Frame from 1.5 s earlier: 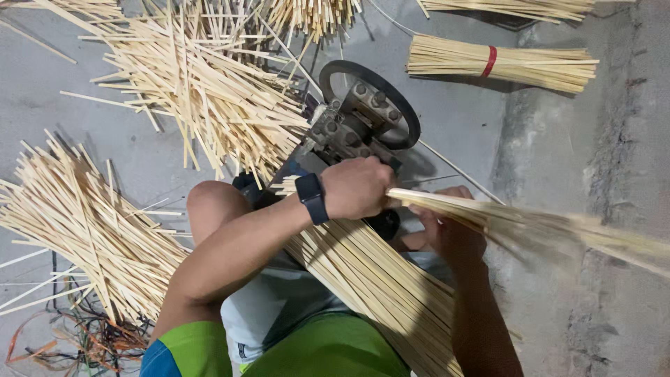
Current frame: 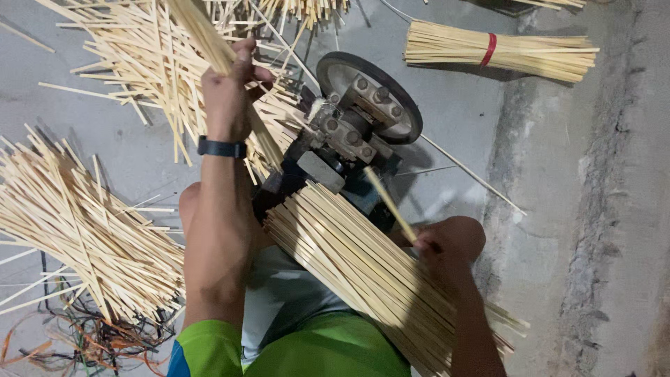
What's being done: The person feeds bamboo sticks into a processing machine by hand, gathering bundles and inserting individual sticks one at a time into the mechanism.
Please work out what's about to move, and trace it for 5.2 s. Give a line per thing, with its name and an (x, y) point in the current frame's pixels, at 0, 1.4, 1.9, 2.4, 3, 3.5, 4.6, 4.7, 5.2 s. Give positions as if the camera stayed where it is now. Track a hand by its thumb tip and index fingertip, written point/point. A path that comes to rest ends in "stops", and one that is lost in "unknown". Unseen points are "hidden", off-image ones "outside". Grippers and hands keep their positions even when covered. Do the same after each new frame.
bunch of flat bamboo strips: (225, 68) (249, 77) (416, 125) (273, 62) (261, 73) (225, 70) (239, 79) stops
single bamboo strip: (421, 247) (266, 57) hidden hidden hidden hidden hidden hidden hidden
single bamboo strip: hidden hidden hidden (503, 241) (388, 168) hidden hidden hidden hidden
single bamboo strip: hidden hidden hidden hidden hidden hidden (472, 235) (455, 217) (269, 69)
left hand: (243, 49)/(252, 42) (279, 61)/(284, 78) (389, 158)/(377, 151) (306, 66)/(312, 86) (297, 71)/(293, 91) (238, 39)/(254, 54) (271, 61)/(271, 79) (278, 68)/(277, 79) (272, 64)/(275, 74)
right hand: (416, 239)/(417, 241) (416, 223)/(421, 211) (422, 192)/(439, 166) (442, 207)/(442, 205) (407, 184)/(413, 182) (396, 246)/(399, 239) (443, 215)/(444, 209) (426, 200)/(430, 195) (406, 230)/(409, 219)

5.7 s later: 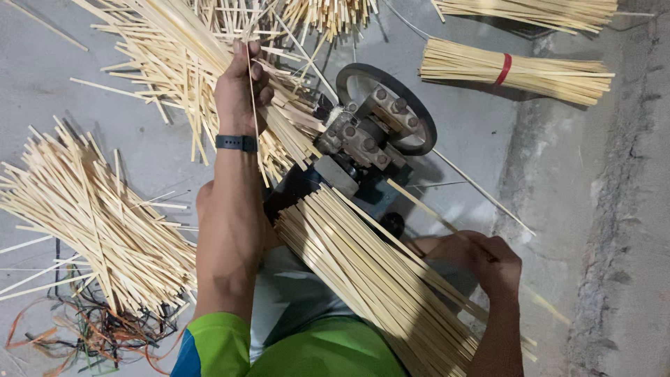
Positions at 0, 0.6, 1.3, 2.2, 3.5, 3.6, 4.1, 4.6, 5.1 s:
bunch of flat bamboo strips: (230, 71) (263, 78) (230, 69) (275, 75) (254, 78) (255, 79) (286, 82) (274, 81) (275, 81)
single bamboo strip: (477, 249) (403, 174) hidden hidden hidden hidden hidden hidden hidden
single bamboo strip: hidden hidden (469, 251) (290, 69) hidden hidden hidden hidden hidden
single bamboo strip: hidden hidden hidden hidden (493, 247) (479, 233) (335, 119) hidden hidden
single bamboo strip: hidden hidden hidden hidden hidden hidden hidden (443, 256) (444, 209)
left hand: (236, 40)/(255, 43) (296, 72)/(291, 79) (235, 42)/(254, 45) (296, 60)/(303, 81) (280, 58)/(280, 75) (289, 65)/(283, 77) (314, 72)/(313, 85) (301, 65)/(302, 74) (308, 69)/(305, 84)
right hand: (470, 250)/(467, 237) (434, 205)/(438, 197) (462, 247)/(458, 240) (407, 245)/(407, 237) (462, 228)/(466, 218) (444, 213)/(450, 205) (432, 239)/(442, 239) (432, 253)/(432, 250) (443, 208)/(442, 206)

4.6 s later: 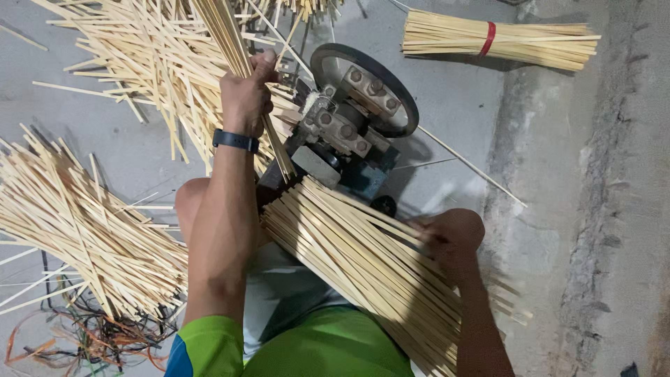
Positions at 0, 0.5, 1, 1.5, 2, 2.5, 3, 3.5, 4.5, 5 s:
bunch of flat bamboo strips: (244, 73) (244, 73) (235, 69) (346, 109) (270, 58) (244, 73) (240, 59) (210, 63) (314, 59) (287, 65)
single bamboo strip: (434, 241) (432, 195) (261, 60) hidden hidden hidden hidden hidden hidden hidden
single bamboo strip: hidden hidden hidden hidden (493, 233) (392, 167) (261, 64) hidden hidden hidden
single bamboo strip: hidden hidden hidden hidden hidden hidden (433, 244) (459, 209) hidden hidden
left hand: (270, 54)/(273, 64) (278, 59)/(278, 75) (259, 49)/(268, 63) (361, 144)/(363, 138) (297, 63)/(310, 81) (282, 66)/(276, 82) (252, 40)/(271, 57) (235, 45)/(239, 75) (358, 76)/(351, 75) (316, 78)/(326, 88)
right hand: (423, 238)/(424, 235) (431, 194)/(430, 191) (426, 203)/(433, 213) (417, 191)/(433, 167) (466, 209)/(468, 214) (419, 189)/(425, 183) (418, 244)/(419, 233) (436, 196)/(438, 193) (410, 177)/(421, 156) (463, 197)/(467, 189)

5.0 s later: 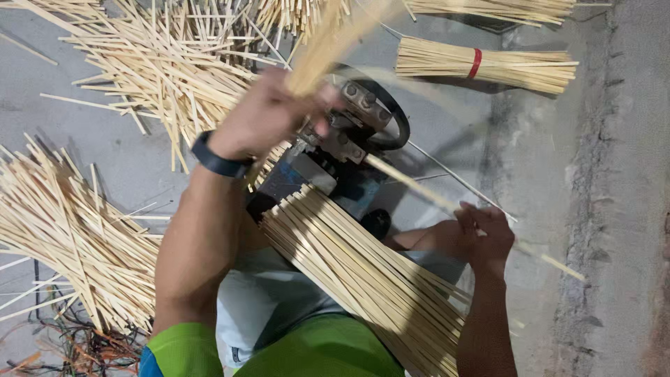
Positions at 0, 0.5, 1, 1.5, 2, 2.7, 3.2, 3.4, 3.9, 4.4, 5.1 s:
bunch of flat bamboo strips: (301, 82) (240, 83) (247, 87) (237, 89) (255, 93) (219, 85) (186, 86) (230, 90) (248, 86) (211, 84) (261, 92)
single bamboo strip: (473, 218) (382, 176) hidden hidden hidden hidden hidden hidden hidden hidden hidden
single bamboo strip: hidden hidden (438, 284) (458, 242) (387, 181) hidden hidden hidden hidden hidden hidden
single bamboo strip: hidden hidden hidden hidden hidden (458, 273) (445, 222) (378, 175) (270, 78) hidden hidden
single bamboo strip: hidden hidden hidden hidden hidden hidden hidden hidden hidden (476, 243) (380, 177)
left hand: (328, 94)/(335, 104) (266, 72)/(274, 83) (269, 70)/(280, 79) (265, 71)/(267, 80) (287, 82)/(281, 92) (231, 61)/(246, 73) (213, 67)/(205, 69) (259, 76)/(257, 84) (271, 70)/(270, 77) (228, 55)/(246, 69) (287, 82)/(288, 92)
right hand: (457, 212)/(461, 205) (408, 200)/(411, 192) (388, 251)/(389, 250) (448, 236)/(447, 228) (412, 201)/(417, 193) (425, 243)/(423, 244) (417, 205)/(418, 201) (408, 198)/(409, 193) (393, 255)/(394, 253) (450, 233)/(452, 221) (412, 209)/(416, 202)

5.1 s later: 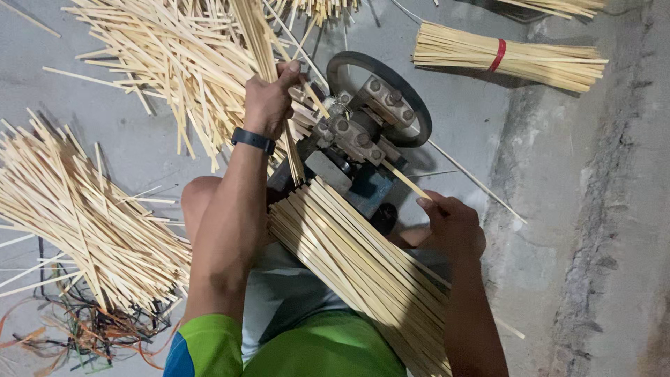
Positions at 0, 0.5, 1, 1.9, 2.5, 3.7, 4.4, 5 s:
bunch of flat bamboo strips: (268, 73) (239, 61) (228, 63) (260, 76) (247, 38) (266, 73) (220, 61) (209, 64)
single bamboo strip: hidden hidden (445, 247) (391, 166) hidden hidden hidden hidden
left hand: (295, 64)/(297, 74) (253, 38)/(266, 56) (243, 34)/(261, 44) (294, 60)/(290, 76) (280, 20)/(286, 29) (297, 68)/(296, 79) (229, 25)/(252, 36) (214, 31)/(240, 42)
right hand: (421, 202)/(426, 194) (402, 248)/(402, 239) (433, 242)/(431, 237) (420, 197)/(426, 186) (425, 199)/(435, 187) (427, 202)/(420, 186) (390, 253)/(391, 254) (397, 245)/(398, 240)

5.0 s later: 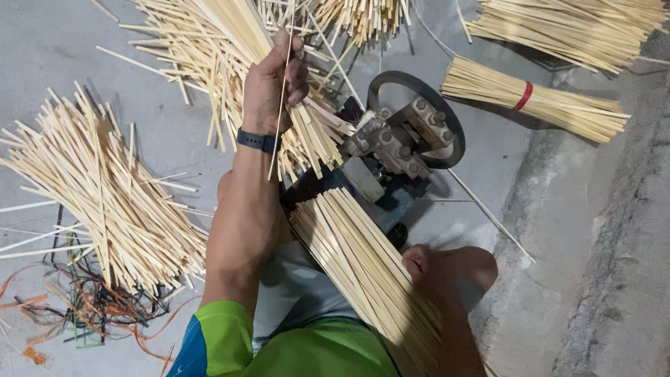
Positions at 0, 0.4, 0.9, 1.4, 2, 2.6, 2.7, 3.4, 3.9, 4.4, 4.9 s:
bunch of flat bamboo strips: (267, 63) (264, 65) (270, 67) (302, 68) (241, 81) (287, 126) (236, 122) (143, 144) (253, 164) (80, 167) (87, 166)
single bamboo strip: hidden (467, 257) (453, 216) (345, 83) hidden hidden hidden hidden hidden hidden hidden
single bamboo strip: hidden hidden hidden hidden hidden (440, 132) (536, 124) (309, 192) (292, 148) hidden hidden
left hand: (278, 34)/(299, 47) (276, 33)/(294, 48) (297, 45)/(297, 67) (332, 56)/(329, 56) (282, 82)/(287, 81) (287, 213)/(296, 198) (256, 195)/(265, 172) (178, 138)/(193, 134) (295, 189)/(295, 174) (104, 178)/(109, 181) (177, 160)/(123, 147)
right hand: (407, 263)/(407, 259) (455, 253)/(457, 257) (442, 209)/(441, 205) (437, 207)/(439, 202) (456, 188)/(460, 169) (455, 130)/(465, 133) (518, 129)/(521, 135) (441, 248)/(435, 252) (352, 232)/(344, 237) (407, 238)/(412, 228) (343, 294)/(373, 235)

